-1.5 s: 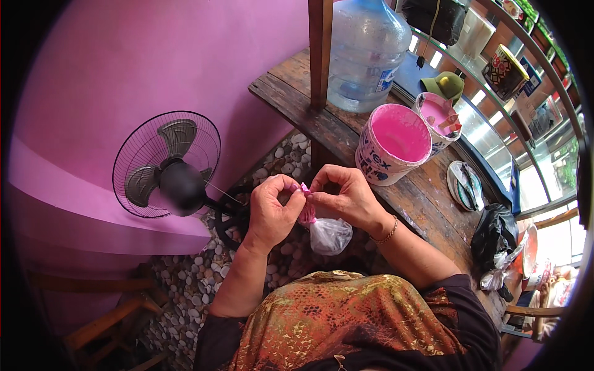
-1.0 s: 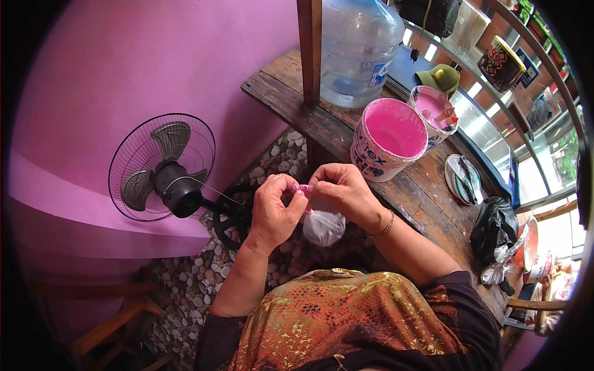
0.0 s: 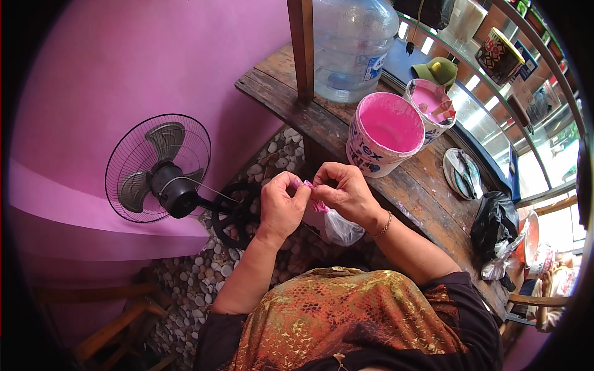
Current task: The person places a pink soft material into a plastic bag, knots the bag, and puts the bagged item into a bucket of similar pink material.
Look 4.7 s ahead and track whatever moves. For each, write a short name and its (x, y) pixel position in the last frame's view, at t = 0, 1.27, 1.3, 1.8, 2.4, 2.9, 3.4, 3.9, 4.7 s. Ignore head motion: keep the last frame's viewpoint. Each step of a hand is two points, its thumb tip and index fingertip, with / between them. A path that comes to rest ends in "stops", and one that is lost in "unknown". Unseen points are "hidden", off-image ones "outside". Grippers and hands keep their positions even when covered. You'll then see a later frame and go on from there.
clear plastic bag with pink material: (329, 216) (331, 223) (332, 223) (330, 235) (332, 212) (338, 215) (336, 206) (331, 220) (328, 190)
left hand: (306, 185)/(301, 188) (322, 197)/(322, 197) (321, 196)/(321, 197) (316, 191)/(309, 194) (322, 191)/(317, 194) (329, 196)/(325, 192) (323, 189)/(325, 184) (326, 191)/(325, 189) (325, 188)/(320, 192)
right hand: (313, 192)/(317, 191) (327, 195)/(329, 195) (327, 196)/(328, 196) (337, 194)/(337, 200) (326, 196)/(327, 194) (331, 194)/(334, 197) (330, 190)/(328, 191) (329, 189)/(336, 190) (334, 195)/(341, 194)

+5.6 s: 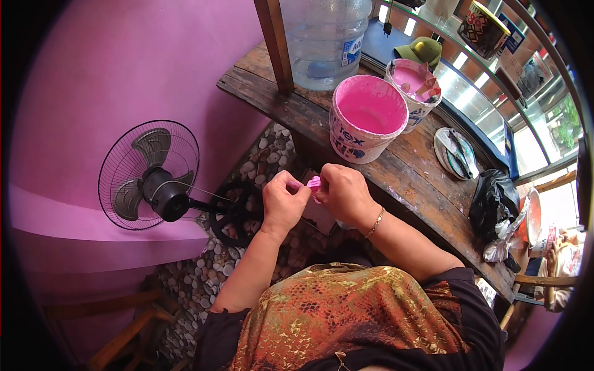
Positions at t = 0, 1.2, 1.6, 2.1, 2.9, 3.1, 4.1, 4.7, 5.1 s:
clear plastic bag with pink material: (315, 185) (308, 193) (315, 203) (314, 200) (309, 196) (306, 192) (399, 123) (417, 87) (405, 98)
left hand: (305, 187)/(298, 187) (302, 193)/(290, 197) (302, 201)/(292, 200) (295, 195)/(288, 194) (298, 182)/(293, 185) (294, 178)/(287, 179) (374, 80)/(372, 81) (414, 76)/(413, 72) (393, 91)/(393, 91)
right hand: (320, 189)/(329, 184) (318, 191)/(322, 185) (324, 197)/(328, 191) (324, 198)/(320, 186) (315, 210)/(318, 204) (315, 210)/(318, 204) (420, 116)/(420, 103) (423, 82)/(422, 79) (412, 92)/(411, 93)

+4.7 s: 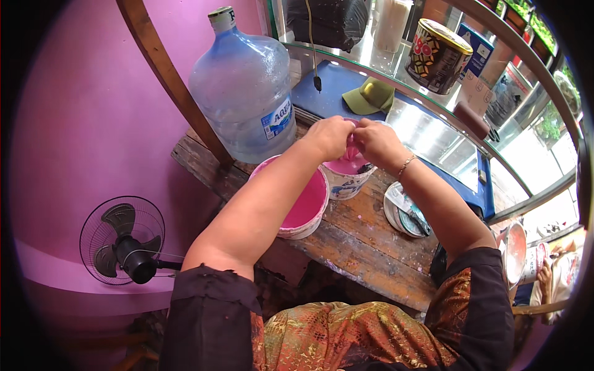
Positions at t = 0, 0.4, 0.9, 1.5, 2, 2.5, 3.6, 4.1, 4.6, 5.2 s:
clear plastic bag with pink material: (351, 151) (347, 157) (345, 160) (348, 162) (346, 160) (345, 155) (345, 158) (353, 140) (345, 163) (349, 158)
left hand: (345, 139)/(346, 134) (333, 153)/(334, 150) (338, 151)/(338, 147) (332, 160)/(335, 156) (336, 158)/(337, 152) (333, 154)/(335, 147) (335, 154)/(337, 153) (339, 122)/(341, 116) (334, 159)/(334, 156) (339, 158)/(342, 153)
right hand: (359, 143)/(358, 140) (354, 151)/(354, 151) (348, 145)/(349, 147) (351, 154)/(351, 153) (354, 154)/(354, 153) (351, 147)/(351, 147) (352, 156)/(354, 154) (362, 125)/(360, 125) (348, 156)/(351, 156) (355, 151)/(352, 152)

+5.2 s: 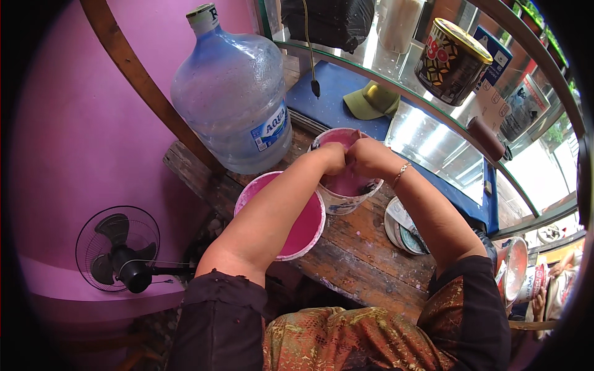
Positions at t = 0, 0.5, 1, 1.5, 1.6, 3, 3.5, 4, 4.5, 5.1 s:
clear plastic bag with pink material: (349, 171) (352, 171) (349, 170) (348, 164) (346, 165) (342, 159) (361, 169) (347, 177) (353, 173) (354, 168)
left hand: (337, 171)/(341, 164) (344, 174)/(351, 158) (336, 178)/(337, 172) (337, 159)/(337, 159) (334, 157)/(337, 154) (331, 182)/(329, 173) (340, 160)/(341, 156) (338, 176)/(339, 171) (334, 170)/(336, 165) (336, 150)/(337, 148)
right hand: (355, 164)/(352, 164) (345, 162)/(338, 159) (356, 167)/(353, 164) (355, 153)/(353, 149) (353, 153)/(349, 149) (351, 175)/(353, 172) (355, 153)/(358, 147) (357, 170)/(357, 166) (358, 161)/(358, 159) (362, 150)/(362, 145)

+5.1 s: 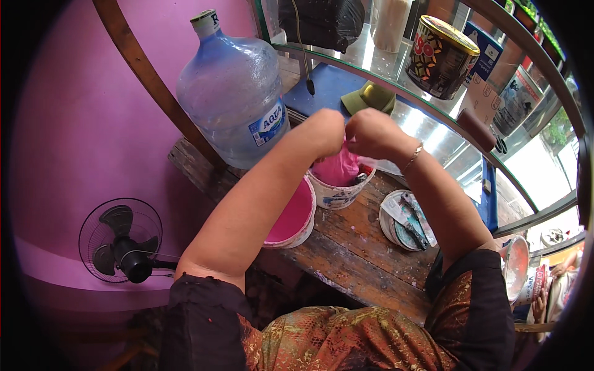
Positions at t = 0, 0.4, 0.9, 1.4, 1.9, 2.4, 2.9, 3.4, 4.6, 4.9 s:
clear plastic bag with pink material: (344, 161) (340, 176) (342, 167) (339, 175) (340, 168) (339, 169) (341, 156) (341, 153) (344, 150) (345, 148)
left hand: (327, 144)/(329, 142) (326, 174)/(330, 169) (326, 164)/(329, 160) (328, 169)/(328, 164) (329, 157)/(330, 154) (325, 166)/(328, 161) (330, 173)/(330, 168) unknown
right hand: (352, 144)/(352, 139) (345, 167)/(347, 164) (346, 156)/(346, 154) (345, 169)/(346, 166) (347, 157)/(346, 154) (345, 162)/(346, 158) (345, 172)/(349, 165) (348, 168)/(352, 166) (354, 131)/(353, 126) (365, 119)/(366, 107)

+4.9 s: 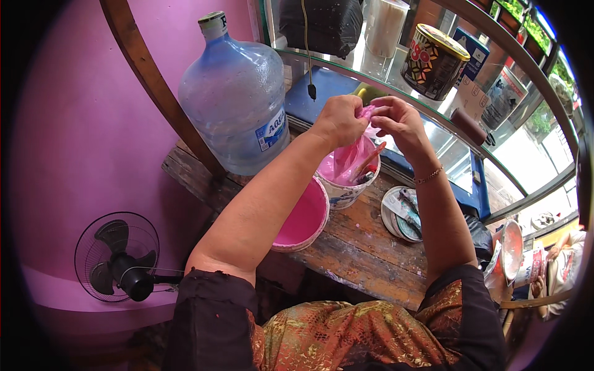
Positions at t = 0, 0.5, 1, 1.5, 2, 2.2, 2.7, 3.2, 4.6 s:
clear plastic bag with pink material: (354, 148) (365, 144) (335, 162) (295, 187) (301, 184) (294, 183) (294, 188) (291, 192) (307, 156)
left hand: (366, 120)/(358, 118) (387, 103)/(377, 94) (352, 107)/(352, 111) (270, 183)/(274, 179) (275, 174)/(278, 173) (266, 173)/(271, 176) (275, 177)/(280, 177) (285, 187)/(287, 173) (297, 137)/(300, 133)
right hand: (372, 120)/(371, 110) (391, 128)/(376, 137) (355, 136)/(315, 137) (307, 182)/(305, 167) (309, 182)/(313, 171) (311, 173)/(315, 164) (299, 184)/(306, 175) (293, 183)/(304, 177) (300, 191)/(294, 180)

